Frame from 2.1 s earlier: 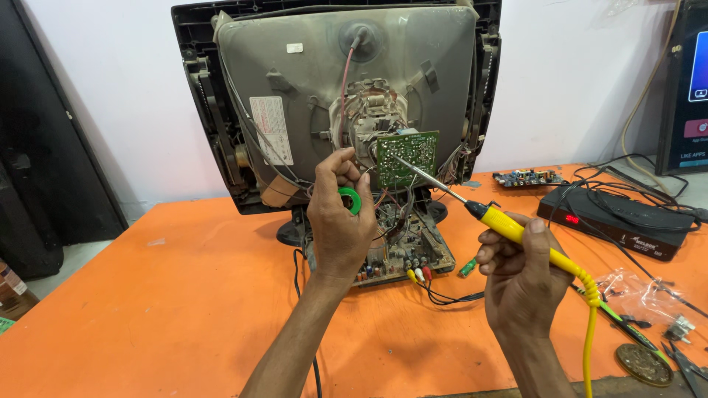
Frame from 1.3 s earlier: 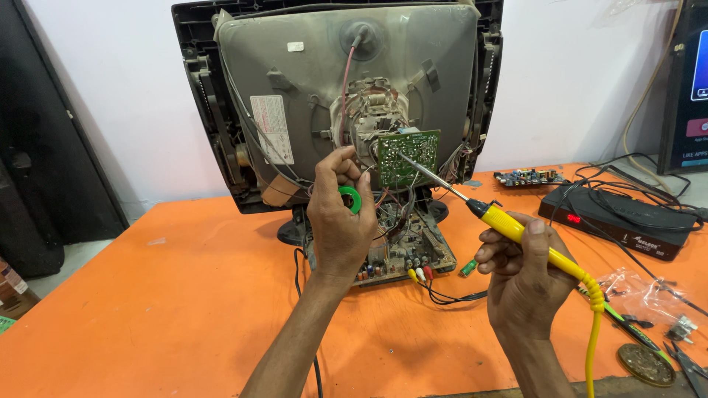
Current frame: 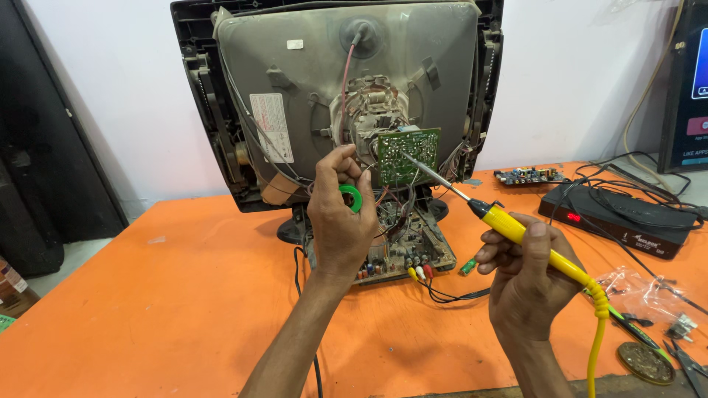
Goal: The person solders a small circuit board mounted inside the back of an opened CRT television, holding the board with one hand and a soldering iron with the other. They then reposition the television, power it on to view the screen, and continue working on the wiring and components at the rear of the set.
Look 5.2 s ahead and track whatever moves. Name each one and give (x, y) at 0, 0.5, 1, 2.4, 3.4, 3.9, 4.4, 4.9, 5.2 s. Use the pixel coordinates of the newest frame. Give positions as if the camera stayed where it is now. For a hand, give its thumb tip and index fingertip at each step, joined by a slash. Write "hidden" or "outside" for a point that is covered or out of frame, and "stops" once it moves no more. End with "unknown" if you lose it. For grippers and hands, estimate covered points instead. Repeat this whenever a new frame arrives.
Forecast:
yellow soldering iron: (504, 223) (504, 221) (506, 221) (506, 222) (511, 226) (507, 227) (514, 229) (537, 230) (538, 230)
right hand: (543, 225)/(514, 222) (543, 222)/(510, 222) (545, 223)/(514, 217) (543, 223)/(513, 220) (548, 228)/(522, 224) (540, 228)/(516, 228) (549, 232)/(526, 228) (573, 234)/(548, 227) (575, 234)/(549, 228)

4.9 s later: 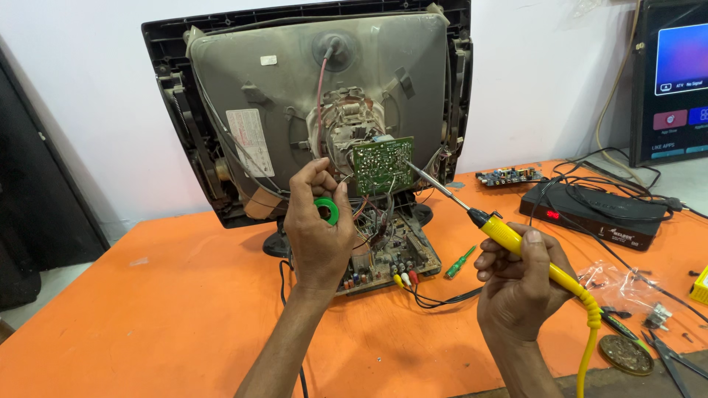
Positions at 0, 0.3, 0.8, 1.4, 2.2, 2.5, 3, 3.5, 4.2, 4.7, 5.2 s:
yellow soldering iron: (502, 233) (503, 233) (506, 233) (511, 234) (505, 238) (503, 238) (502, 240) (502, 242) (505, 246) stops
right hand: (535, 236)/(513, 230) (536, 235)/(513, 231) (540, 235)/(516, 230) (543, 236)/(522, 232) (538, 241)/(517, 237) (535, 239)/(515, 235) (534, 239)/(516, 235) (535, 242)/(517, 238) (539, 248)/(521, 242) stops

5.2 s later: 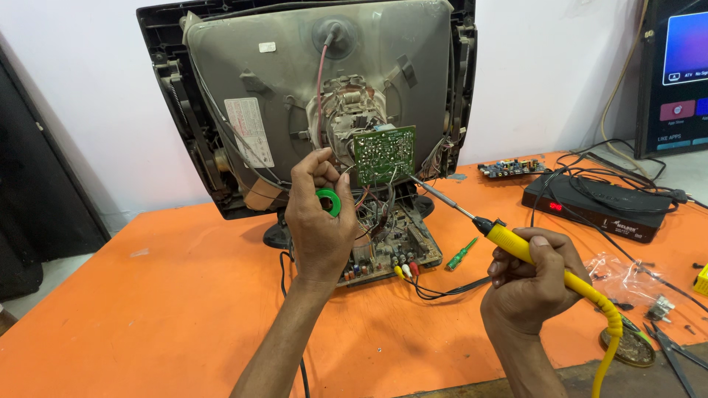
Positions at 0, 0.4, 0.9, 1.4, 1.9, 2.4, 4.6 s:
yellow soldering iron: (509, 240) (509, 241) (510, 241) (510, 241) (510, 241) (537, 248) outside
left hand: (346, 178)/(329, 153) (346, 177)/(328, 152) (345, 178)/(329, 153) (347, 179)/(329, 154) (347, 178)/(330, 153) (347, 178)/(328, 152) (556, 393)/(557, 351)
right hand: (543, 242)/(524, 237) (543, 242)/(523, 238) (543, 242)/(525, 238) (543, 243)/(526, 238) (542, 243)/(525, 237) (582, 251)/(562, 245) unknown

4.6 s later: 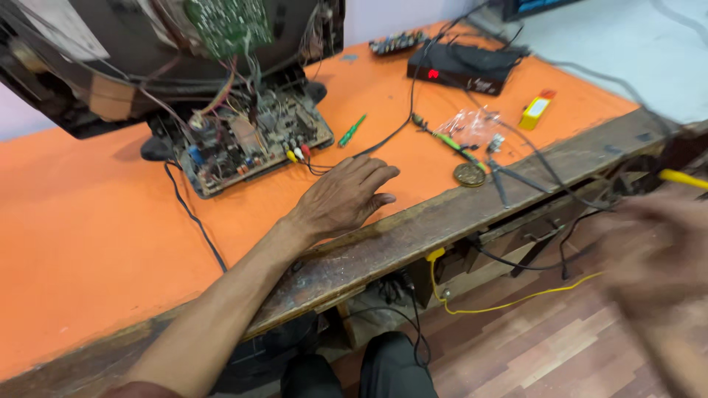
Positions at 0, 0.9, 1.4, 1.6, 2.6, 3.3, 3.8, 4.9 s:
black CRT television: (177, 28) (177, 28) (177, 28) (177, 28) (145, 13) outside outside outside
dusty main circuit board: (249, 138) (249, 138) (249, 138) (249, 138) (230, 139) (223, 137) (217, 134) (231, 123)
left hand: (390, 202)/(392, 172) outside outside outside outside outside outside/(2, 107) outside/(12, 157)

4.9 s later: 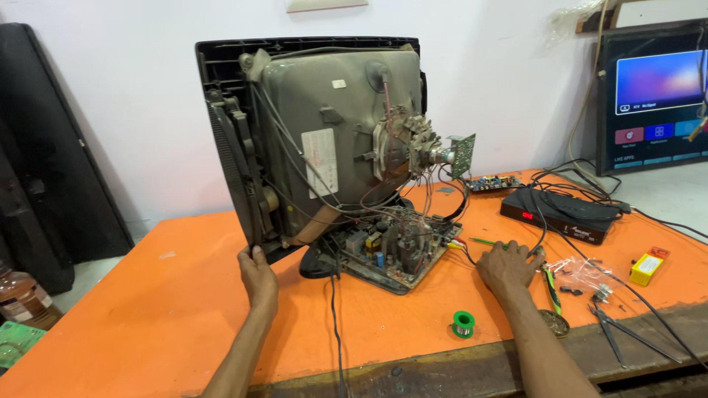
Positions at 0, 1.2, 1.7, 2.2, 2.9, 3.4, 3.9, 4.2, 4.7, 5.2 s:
black CRT television: (326, 149) (332, 152) (347, 156) (343, 174) (301, 173) (296, 176) (294, 173) (289, 173) (295, 171) (292, 177)
dusty main circuit board: (393, 249) (393, 249) (393, 249) (393, 249) (368, 270) (358, 275) stops
left hand: (256, 246)/(256, 245) (306, 281)/(292, 271) (354, 306)/(310, 282) (355, 342)/(314, 293) (266, 307)/(262, 279) (267, 312)/(263, 309) (266, 313)/(263, 310) (266, 312)/(261, 309) (275, 313)/(269, 310) (265, 318)/(262, 311)
right hand: (485, 250)/(502, 248) (486, 245)/(493, 238) (496, 225)/(496, 223) (424, 262)/(423, 261) (374, 279)/(380, 283) (365, 274)/(371, 279) (358, 279)/(365, 287) (361, 279)/(368, 290) (364, 275)/(372, 290) (358, 276)/(367, 291)

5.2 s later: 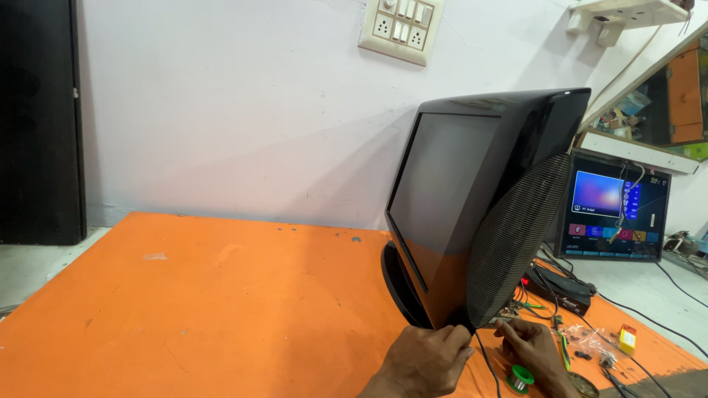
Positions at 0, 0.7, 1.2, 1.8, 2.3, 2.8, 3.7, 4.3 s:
black CRT television: (483, 210) (480, 210) (465, 212) (437, 217) (427, 221) (427, 218) (441, 216) (444, 216)
dusty main circuit board: (506, 314) (504, 314) (496, 317) (482, 323) (476, 326) (477, 327) (484, 323) (483, 324)
left hand: (469, 351)/(458, 342) (466, 353)/(451, 347) (449, 348)/(434, 342) (375, 306)/(367, 317) (374, 312)/(365, 322) (376, 312)/(368, 323) (388, 313)/(379, 324) (392, 313)/(382, 322)
right hand: (495, 317)/(497, 333) (493, 315)/(494, 332) (482, 312)/(485, 332) (476, 306)/(473, 327) (470, 309)/(465, 327) (473, 309)/(468, 328) (480, 309)/(475, 330) (483, 308)/(479, 330)

